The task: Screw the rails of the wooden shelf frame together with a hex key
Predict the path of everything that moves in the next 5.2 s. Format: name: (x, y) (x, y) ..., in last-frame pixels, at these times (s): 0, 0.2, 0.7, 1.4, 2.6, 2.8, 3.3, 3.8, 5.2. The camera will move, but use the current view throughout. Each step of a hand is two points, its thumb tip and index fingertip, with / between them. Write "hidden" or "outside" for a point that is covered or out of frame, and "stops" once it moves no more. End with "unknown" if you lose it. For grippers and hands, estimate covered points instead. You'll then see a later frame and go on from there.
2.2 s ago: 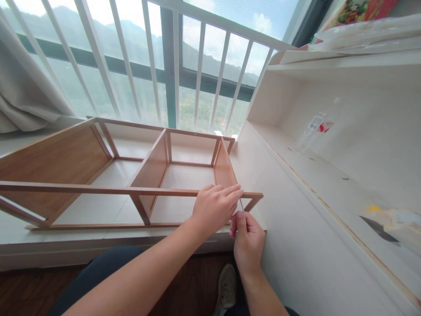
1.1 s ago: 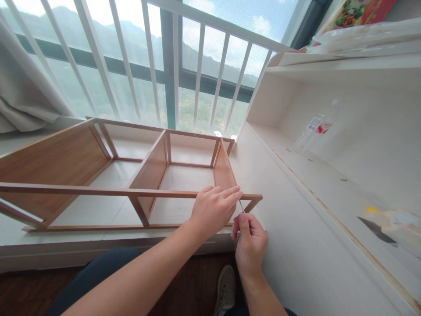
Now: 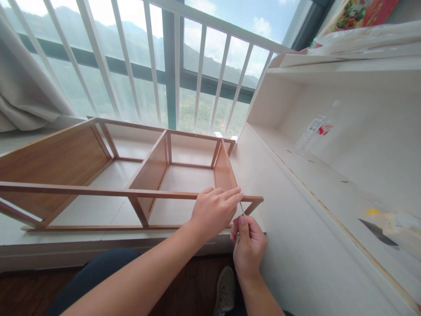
small metal hex key: (243, 211) (243, 211) (243, 212) (243, 211) (242, 212) (241, 219) (242, 213) (246, 210) (236, 227)
right hand: (241, 218)/(234, 229) (242, 219)/(235, 229) (243, 219)/(236, 230) (243, 220)/(234, 229) (240, 221)/(231, 231) (239, 228)/(228, 234) (242, 221)/(238, 237) (246, 218)/(245, 234) (232, 225)/(233, 243)

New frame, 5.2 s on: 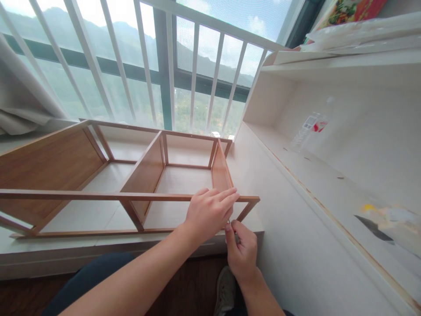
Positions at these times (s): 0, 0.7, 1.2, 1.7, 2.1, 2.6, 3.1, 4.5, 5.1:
small metal hex key: (232, 227) (236, 217) (237, 215) (237, 215) (236, 217) (230, 223) (242, 214) stops
right hand: (228, 226)/(229, 245) (233, 222)/(235, 240) (236, 222)/(236, 239) (235, 223)/(235, 240) (234, 223)/(237, 241) (229, 225)/(230, 243) (241, 218)/(241, 235) (240, 219)/(241, 234) (238, 220)/(241, 235)

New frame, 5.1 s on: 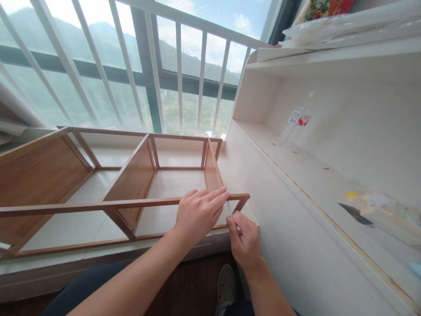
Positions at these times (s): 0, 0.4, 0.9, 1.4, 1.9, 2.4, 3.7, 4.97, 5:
right hand: (229, 219)/(233, 234) (228, 220)/(232, 236) (228, 220)/(232, 236) (228, 220)/(232, 236) (228, 220)/(232, 235) (229, 221)/(231, 235) (227, 220)/(232, 236) (237, 215)/(225, 227) (237, 215)/(226, 228)

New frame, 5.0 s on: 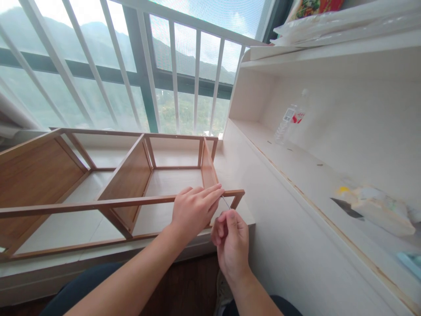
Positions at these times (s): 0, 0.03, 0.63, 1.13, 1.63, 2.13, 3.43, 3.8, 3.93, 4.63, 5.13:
right hand: (231, 212)/(220, 225) (232, 212)/(221, 225) (222, 215)/(227, 230) (220, 217)/(225, 232) (221, 216)/(228, 231) (223, 215)/(231, 230) (223, 211)/(212, 225) (228, 210)/(214, 222) (228, 209)/(215, 220) (226, 213)/(217, 232) (227, 211)/(229, 231)

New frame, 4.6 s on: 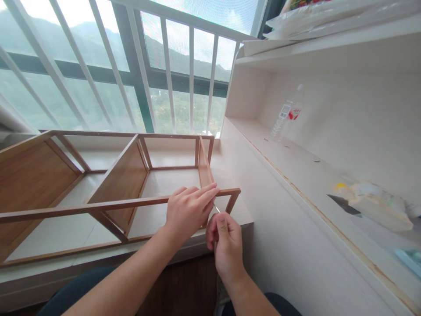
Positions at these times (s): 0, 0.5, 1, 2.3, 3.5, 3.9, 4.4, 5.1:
small metal hex key: (217, 209) (224, 205) (221, 209) (221, 206) (218, 205) (219, 205) (220, 205) (224, 202)
right hand: (220, 214)/(212, 233) (222, 211)/(225, 232) (219, 213)/(223, 231) (221, 210)/(227, 226) (217, 211)/(215, 232) (218, 210)/(216, 227) (217, 210)/(224, 224) (225, 205)/(231, 217)

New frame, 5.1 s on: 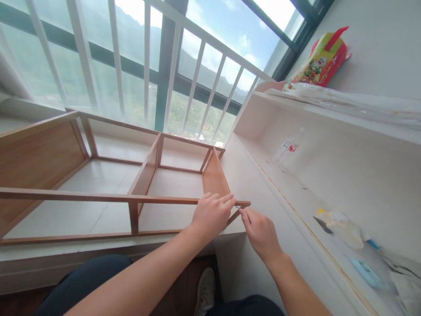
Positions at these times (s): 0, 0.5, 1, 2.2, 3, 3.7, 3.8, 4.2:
small metal hex key: (238, 208) (242, 214) (237, 219) (235, 218) (237, 217) stops
left hand: (229, 206)/(234, 204) (238, 209)/(242, 212) (238, 215)/(239, 222) (238, 206)/(238, 212) stops
right hand: (240, 211)/(242, 222) (243, 217)/(236, 220) (238, 226)/(234, 232) (237, 216)/(234, 226) (238, 220)/(238, 215) (238, 219)/(234, 213) (239, 218)/(235, 213) (237, 218)/(235, 216)

